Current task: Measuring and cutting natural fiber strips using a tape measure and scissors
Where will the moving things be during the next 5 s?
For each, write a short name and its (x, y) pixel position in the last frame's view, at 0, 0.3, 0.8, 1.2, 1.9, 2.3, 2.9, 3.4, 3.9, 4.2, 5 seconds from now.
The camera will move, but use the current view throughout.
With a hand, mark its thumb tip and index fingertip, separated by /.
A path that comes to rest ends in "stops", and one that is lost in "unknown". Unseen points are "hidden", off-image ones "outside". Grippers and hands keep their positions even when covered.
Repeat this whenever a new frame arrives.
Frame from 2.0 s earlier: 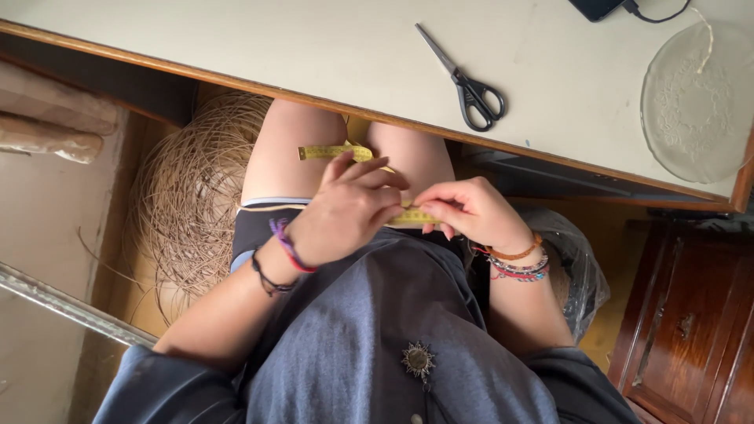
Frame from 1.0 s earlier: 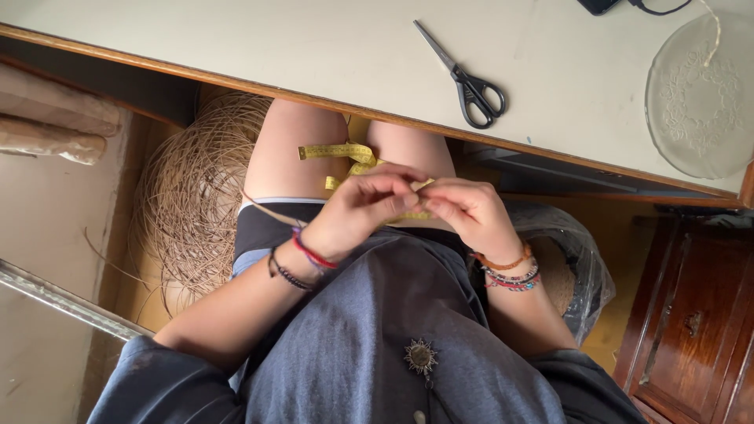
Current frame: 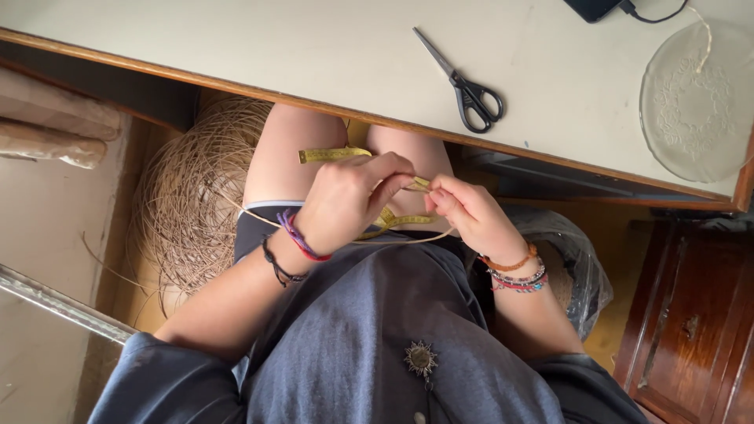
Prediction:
yellow tape measure: (401, 208) (401, 177) (424, 200) (394, 196) (390, 193) (382, 171) (397, 177) (377, 200) (375, 200) (377, 200) (406, 190)
tan natural fiber strips: (418, 191) (419, 202) (427, 205) (454, 199) (410, 189) (419, 202) (424, 197) (394, 170) (394, 162) (382, 159) (380, 158)
left hand: (416, 182)/(413, 170) (402, 203)/(395, 199) (449, 237)/(418, 190) (352, 194)/(334, 192) (372, 204)/(358, 187) (419, 213)/(414, 189) (404, 203)/(399, 196) (362, 178)/(357, 176) (347, 175)/(343, 167) (356, 176)/(354, 178) (417, 206)/(409, 189)
right hand: (434, 190)/(428, 206) (432, 201)/(423, 208) (440, 207)/(436, 211) (466, 202)/(459, 208) (459, 195)/(455, 202) (427, 205)/(429, 209) (455, 182)/(442, 191) (426, 184)/(421, 182) (435, 176)/(431, 173) (436, 179)/(432, 176) (427, 183)/(421, 185)

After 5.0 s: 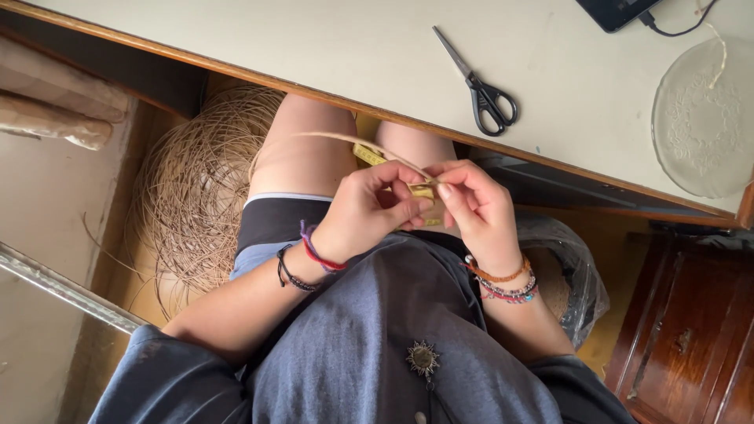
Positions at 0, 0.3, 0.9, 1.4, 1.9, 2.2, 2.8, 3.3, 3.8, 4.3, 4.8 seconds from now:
yellow tape measure: (418, 191) (418, 193) (411, 201) (425, 185) (431, 209) (425, 193) (436, 206) (429, 197) (425, 203) (448, 178) (448, 178)
tan natural fiber strips: (395, 157) (398, 159) (391, 169) (404, 173) (426, 200) (417, 187) (430, 199) (421, 196) (408, 201) (407, 198) (406, 153)
left hand: (428, 207)/(422, 190) (427, 194)/(423, 194) (425, 178)/(423, 197) (323, 133)/(323, 152) (430, 203)/(420, 192) (394, 179)/(381, 173) (433, 210)/(422, 199) (402, 195)/(388, 194) (395, 203)/(380, 197) (404, 203)/(394, 205) (395, 160)/(395, 160)
right hand: (441, 185)/(434, 187) (433, 184)/(429, 180) (421, 186)/(413, 175) (487, 211)/(476, 212) (432, 209)/(429, 217) (462, 198)/(452, 199) (435, 207)/(427, 209) (448, 206)/(435, 205) (438, 209)/(429, 207) (414, 203)/(415, 207) (499, 123)/(503, 86)

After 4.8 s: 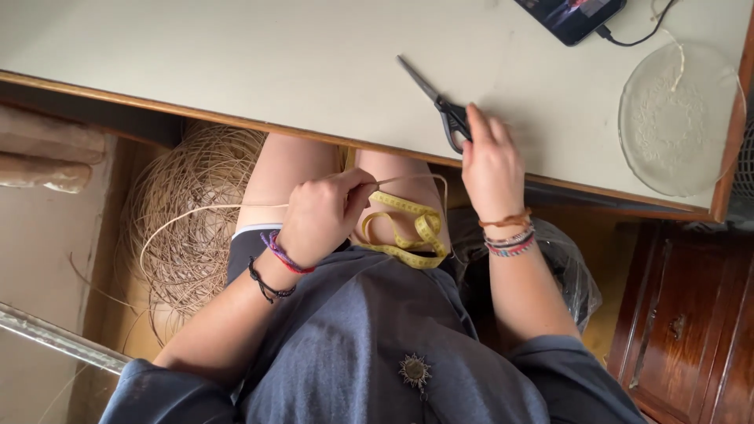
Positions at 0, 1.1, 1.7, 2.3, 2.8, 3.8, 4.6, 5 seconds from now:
black-handled scissors: (444, 107) (410, 232) (438, 153) (431, 119) stops
tan natural fiber strips: (379, 181) (388, 213) (381, 188) (390, 171) (396, 206) (407, 237) (421, 213) (436, 238)
left hand: (368, 189)/(369, 189) (387, 222)/(388, 232) (379, 198)/(385, 215) (392, 178)/(394, 190) (401, 202)/(397, 213) (384, 232)/(375, 201) (375, 218)/(375, 230) (440, 250)/(432, 210)
right hand: (469, 143)/(469, 108) (398, 272)/(403, 254) (447, 190)/(451, 146) (409, 190)/(402, 187) (406, 213)/(395, 238) (433, 238)/(431, 243) (470, 222)/(462, 224) (443, 236)/(445, 238)

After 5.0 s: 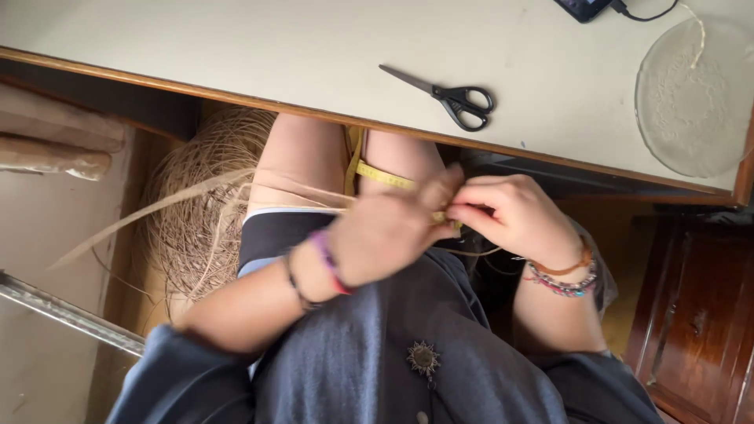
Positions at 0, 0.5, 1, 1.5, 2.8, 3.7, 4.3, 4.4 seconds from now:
tan natural fiber strips: (445, 213) (444, 206) (436, 204) (422, 188) (413, 198) (413, 205) (416, 203) (418, 201)
left hand: (450, 225)/(442, 186) (446, 226)/(443, 173) (419, 221)/(421, 192) (390, 208)/(392, 147) (371, 203)/(352, 213) (400, 209)/(393, 192) (423, 213)/(413, 192) (417, 204)/(408, 203)
right hand: (453, 210)/(455, 214) (462, 208)/(462, 215) (476, 201)/(475, 207) (491, 196)/(486, 198) (463, 201)/(462, 210) (416, 204)/(416, 208) (426, 197)/(426, 204) (427, 194)/(430, 202)

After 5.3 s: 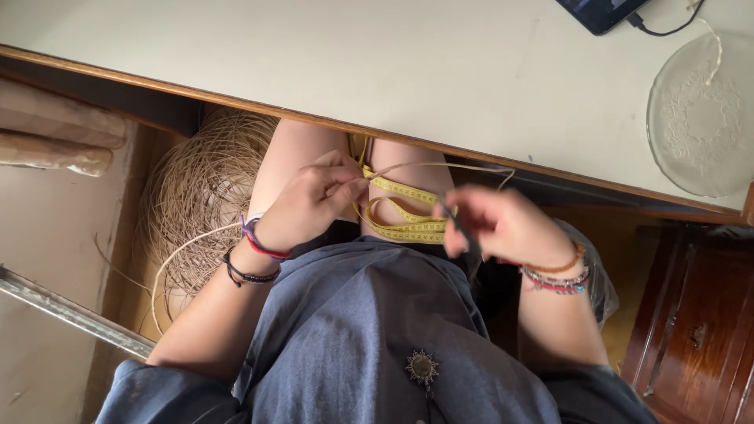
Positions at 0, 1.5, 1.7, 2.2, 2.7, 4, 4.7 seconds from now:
black-handled scissors: (457, 221) (468, 96) stops
tan natural fiber strips: (370, 177) (415, 193) (419, 172) (425, 162) (411, 172) (416, 235) (449, 250)
left hand: (365, 184)/(368, 200) (409, 204)/(417, 220) (418, 184)/(434, 203) (420, 170)/(442, 164) (404, 154)/(424, 167) (399, 248)/(394, 204) (442, 266)/(445, 220)
right hand: (448, 245)/(441, 209) (484, 124)/(483, 103) (463, 157)/(447, 145) (432, 194)/(421, 190) (419, 195)/(404, 209) (468, 241)/(474, 246) (464, 247)/(477, 252)

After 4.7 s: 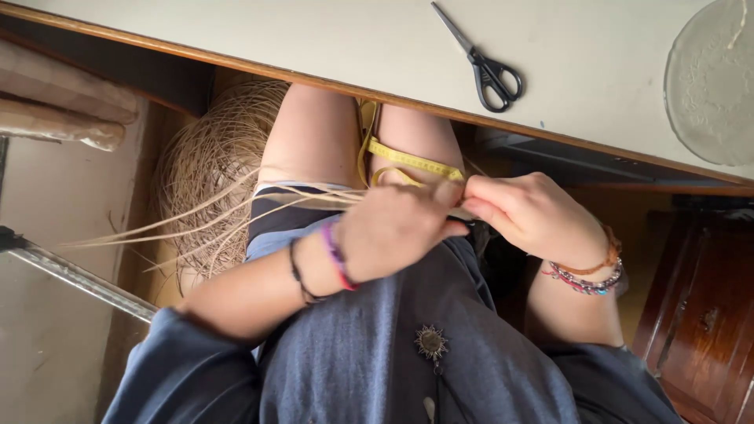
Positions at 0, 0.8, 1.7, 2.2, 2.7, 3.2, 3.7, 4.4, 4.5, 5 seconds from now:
tan natural fiber strips: (457, 208) (452, 177) (446, 190) (419, 172) (419, 170) (421, 170) (419, 172) (422, 180) (420, 183) (406, 160)
left hand: (450, 223)/(453, 177) (372, 179)/(382, 177) (417, 220)/(421, 153) (332, 181)/(326, 180) (324, 173)/(321, 182) (351, 175)/(346, 184) (371, 180)/(365, 180) (397, 194)/(379, 194) (407, 198)/(390, 192) (404, 164)/(396, 183)
right hand: (472, 207)/(486, 212) (527, 191)/(522, 198) (493, 197)/(497, 201) (510, 186)/(506, 190) (511, 179)/(508, 187) (488, 179)/(485, 183) (472, 181)/(468, 181) (466, 179)/(449, 172) (459, 179)/(442, 168) (492, 96)/(495, 62)

